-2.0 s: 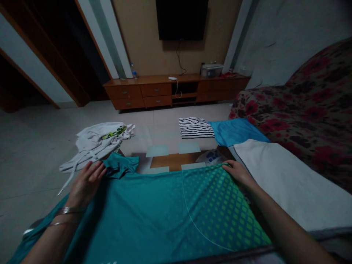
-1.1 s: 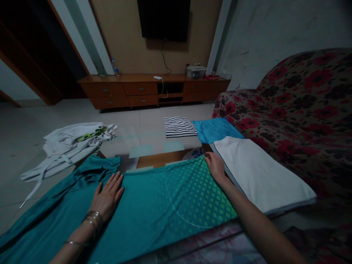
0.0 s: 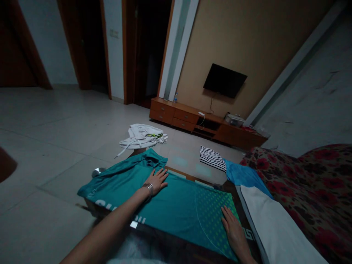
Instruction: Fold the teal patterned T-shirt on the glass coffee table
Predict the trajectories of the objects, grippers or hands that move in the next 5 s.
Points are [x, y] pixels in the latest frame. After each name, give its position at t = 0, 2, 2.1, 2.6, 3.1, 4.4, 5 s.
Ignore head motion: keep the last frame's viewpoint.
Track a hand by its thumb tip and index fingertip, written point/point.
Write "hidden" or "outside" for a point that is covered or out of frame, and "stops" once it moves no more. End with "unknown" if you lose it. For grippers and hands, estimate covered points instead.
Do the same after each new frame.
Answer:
teal patterned T-shirt: [168, 204] [151, 206] [154, 206] [161, 206] [163, 208] [163, 205] [160, 206]
left hand: [167, 183]/[169, 175] [125, 175]/[129, 177] [132, 174]/[135, 177] [135, 174]/[139, 172] [136, 174]/[139, 170] [135, 173]/[138, 168] [132, 171]/[132, 164]
right hand: [222, 220]/[221, 209] [147, 154]/[146, 154] [153, 152]/[153, 152] [148, 159]/[147, 155] [156, 146]/[159, 144] [159, 153]/[159, 152] [156, 146]/[156, 147]

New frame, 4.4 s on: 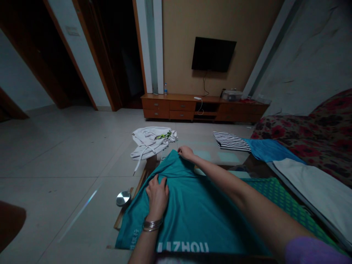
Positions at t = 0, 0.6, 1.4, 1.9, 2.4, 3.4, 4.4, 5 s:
teal patterned T-shirt: [206, 209] [204, 211] [214, 210] [216, 207] [217, 208] [215, 209] [228, 210] [227, 210]
left hand: [165, 186]/[166, 178] [161, 184]/[157, 176] [163, 184]/[156, 174] [163, 184]/[156, 175] [163, 184]/[156, 175] [160, 185]/[159, 180] [150, 189]/[149, 177] [154, 189]/[155, 181]
right hand: [180, 153]/[178, 153] [174, 147]/[172, 147] [192, 158]/[196, 160] [191, 158]/[195, 158] [192, 157]/[194, 157] [173, 146]/[174, 145] [181, 245]/[179, 239] [205, 174]/[201, 168]

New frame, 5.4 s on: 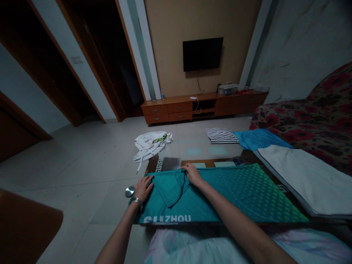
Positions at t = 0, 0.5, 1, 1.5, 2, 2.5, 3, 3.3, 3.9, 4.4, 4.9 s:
teal patterned T-shirt: [212, 194] [211, 194] [210, 195] [212, 195] [213, 195] [213, 196] [212, 194] [210, 192] [210, 192] [210, 192] [204, 201]
left hand: [152, 183]/[153, 177] [152, 184]/[153, 178] [148, 183]/[147, 173] [168, 199]/[168, 197] [169, 198]/[171, 199] [170, 210]/[173, 211] [173, 190]/[176, 181] [170, 184]/[166, 176] [183, 183]/[182, 174] [185, 183]/[186, 175] [188, 187]/[187, 179]
right hand: [188, 173]/[180, 169] [195, 175]/[190, 175] [187, 179]/[187, 172] [187, 181]/[183, 179] [187, 179]/[184, 178] [190, 184]/[188, 185] [182, 178]/[180, 173] [182, 179]/[182, 170] [192, 170]/[189, 170] [208, 176]/[204, 170] [251, 175]/[247, 168]

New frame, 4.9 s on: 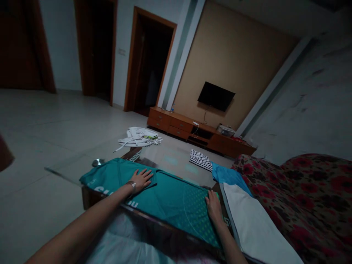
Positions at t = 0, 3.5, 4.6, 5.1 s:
teal patterned T-shirt: [157, 197] [131, 173] [136, 176] [134, 178]
left hand: [150, 181]/[154, 175] [124, 147]/[126, 148] [114, 167]/[107, 164] [115, 171]/[114, 166]
right hand: [207, 197]/[207, 191] [100, 175]/[101, 171] [167, 188]/[172, 191] [163, 187]/[163, 188]

